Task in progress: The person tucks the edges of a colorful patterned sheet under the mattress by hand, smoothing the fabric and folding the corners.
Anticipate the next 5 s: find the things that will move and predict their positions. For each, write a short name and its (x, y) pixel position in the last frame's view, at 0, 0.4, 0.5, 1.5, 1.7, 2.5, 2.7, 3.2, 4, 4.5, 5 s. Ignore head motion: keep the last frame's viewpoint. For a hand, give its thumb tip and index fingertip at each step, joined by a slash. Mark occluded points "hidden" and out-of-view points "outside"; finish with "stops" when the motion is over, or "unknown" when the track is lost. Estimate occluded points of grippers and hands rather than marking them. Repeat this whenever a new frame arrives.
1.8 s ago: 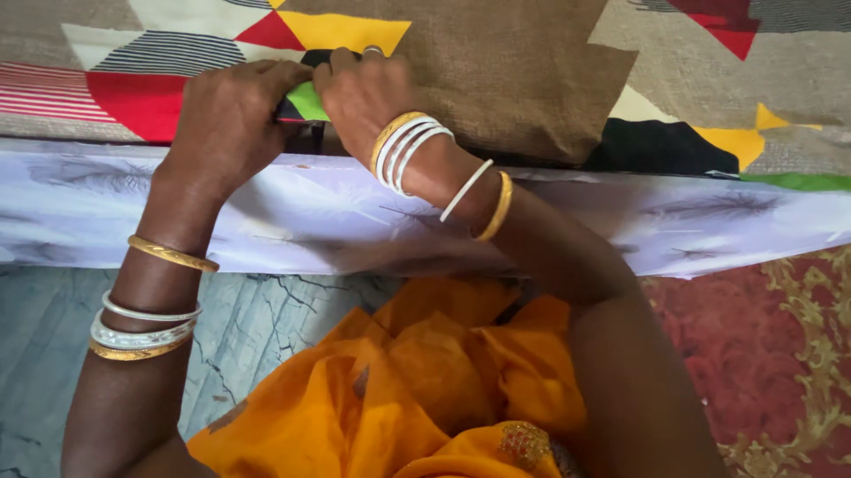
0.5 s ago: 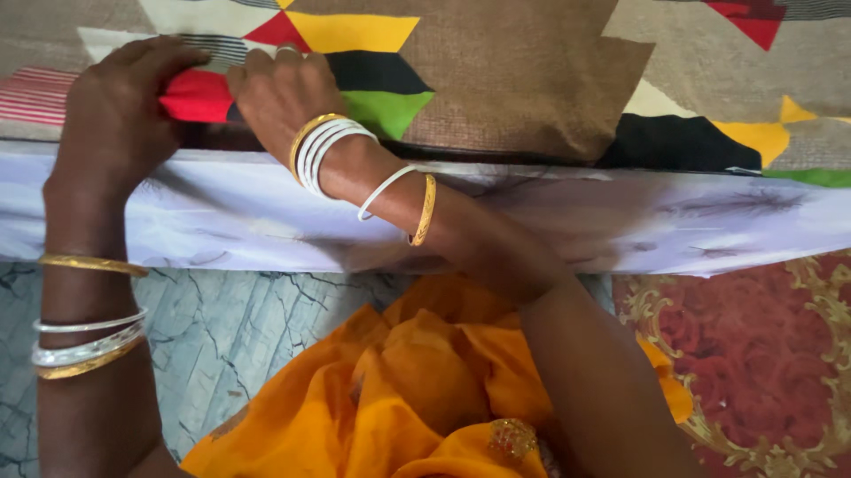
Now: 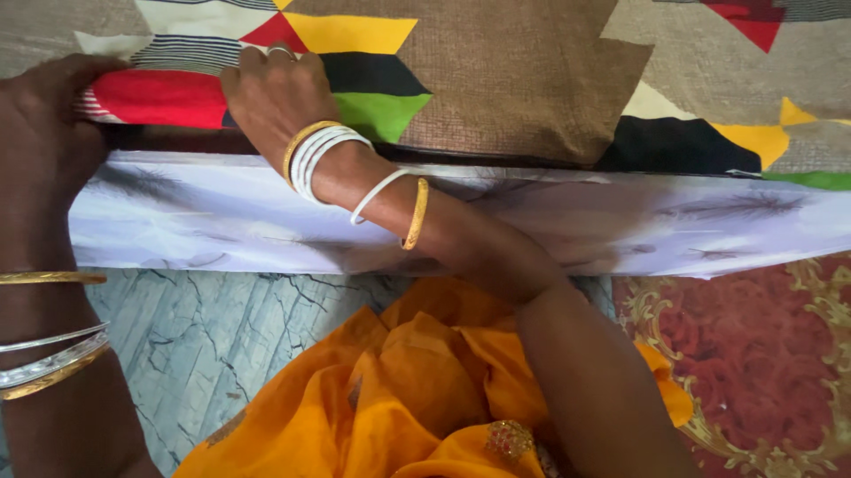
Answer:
colorful patterned bedsheet: (465, 73) (472, 75) (471, 75) (464, 77) (464, 74) (453, 73) (459, 74) (452, 63) (445, 80) (461, 77) (474, 81)
left hand: (102, 108)/(119, 68) (106, 108)/(122, 70) (109, 109)/(122, 68) (160, 110)/(173, 67) (229, 113)/(252, 84) (283, 130)/(297, 92) (302, 118)/(326, 92) (292, 117)/(320, 93) (345, 117)/(382, 96) (389, 131)/(429, 93) (388, 126)/(430, 89)
right hand: (250, 96)/(249, 85) (203, 94)/(203, 80) (200, 92)/(200, 82) (311, 109)/(312, 99) (307, 110)/(310, 101) (376, 120)/(363, 107) (364, 127)/(361, 104) (422, 143)/(413, 102) (461, 147)/(478, 102) (463, 146)/(479, 112) (522, 137)/(545, 99)

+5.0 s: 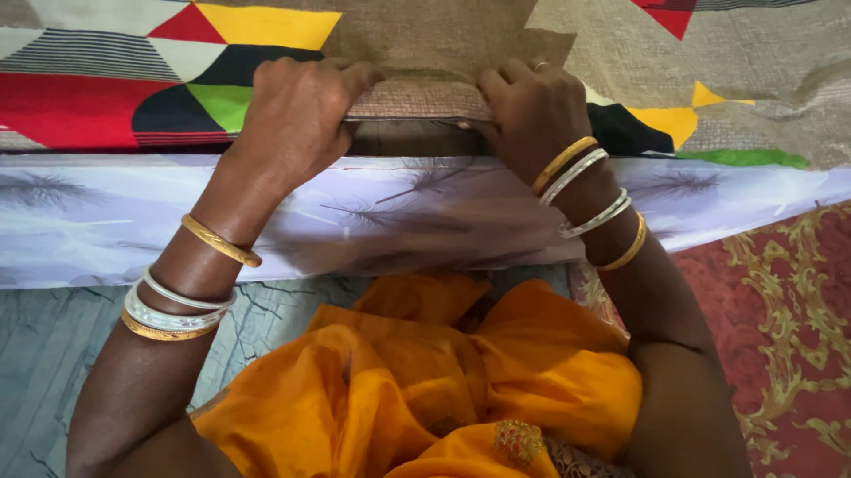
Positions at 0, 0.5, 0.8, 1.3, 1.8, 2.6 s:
colorful patterned bedsheet: (419, 66) (445, 58) (462, 59) (498, 49) (505, 54) (531, 52)
left hand: (334, 111)/(376, 73) (388, 111)/(423, 80) (386, 110)/(423, 81) (459, 121)/(471, 76) (440, 95)/(475, 63) (485, 98)/(527, 69)
right hand: (467, 123)/(487, 86) (483, 117)/(489, 92) (502, 134)/(506, 83) (521, 109)/(520, 80) (557, 115)/(560, 72) (564, 115)/(581, 66)

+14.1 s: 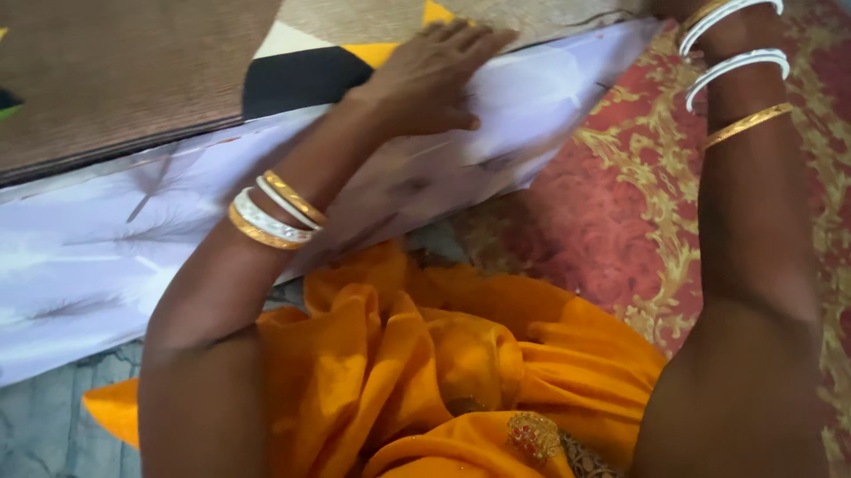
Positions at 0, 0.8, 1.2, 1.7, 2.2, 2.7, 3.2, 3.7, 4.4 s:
colorful patterned bedsheet: (226, 60) (215, 74) (217, 75) (202, 64) (199, 54) (201, 60) (127, 74) (127, 70) (159, 63)
left hand: (473, 128)/(514, 31) (497, 149)/(540, 85) (498, 144)/(538, 94) (418, 65)/(420, 27) (374, 82)/(377, 66) (387, 92)/(371, 75) (338, 55)/(325, 29) (313, 103)/(303, 86) (356, 71)/(372, 62)

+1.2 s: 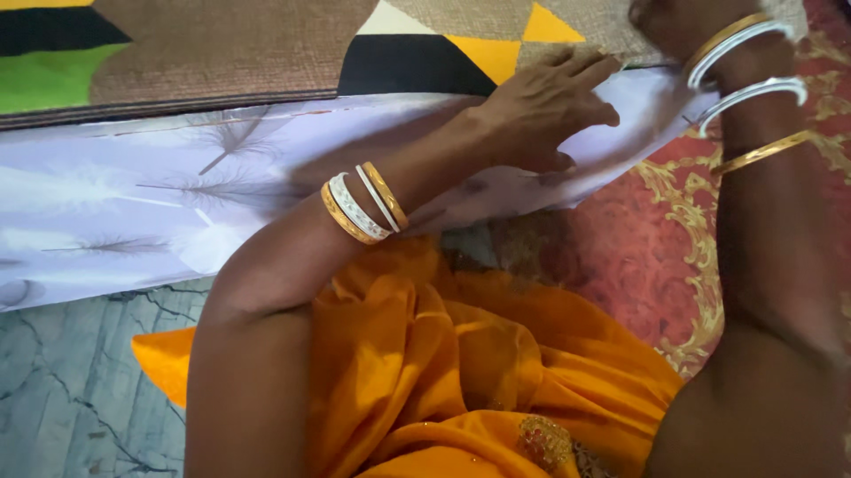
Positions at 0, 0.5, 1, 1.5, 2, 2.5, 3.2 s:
colorful patterned bedsheet: (293, 46) (281, 33) (285, 23) (285, 29) (218, 32) (219, 27) (249, 25)
left hand: (561, 164)/(613, 121) (501, 71)/(510, 33) (453, 80)/(458, 65) (461, 93)/(447, 73) (429, 48)/(419, 20) (391, 92)/(382, 73) (439, 67)/(456, 61)
right hand: (652, 14)/(666, 13) (698, 24)/(708, 30) (641, 20)/(644, 20) (555, 54)/(542, 59) (589, 38)/(566, 39) (492, 58)/(468, 63) (518, 55)/(503, 59)

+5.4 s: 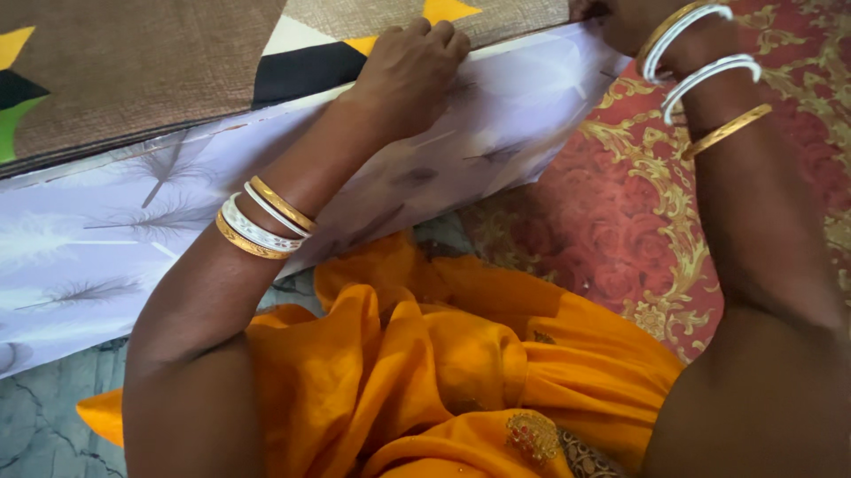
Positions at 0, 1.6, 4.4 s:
colorful patterned bedsheet: (233, 56) (199, 69) (162, 59)
left hand: (440, 101)/(454, 50) (171, 117)/(174, 97) unknown

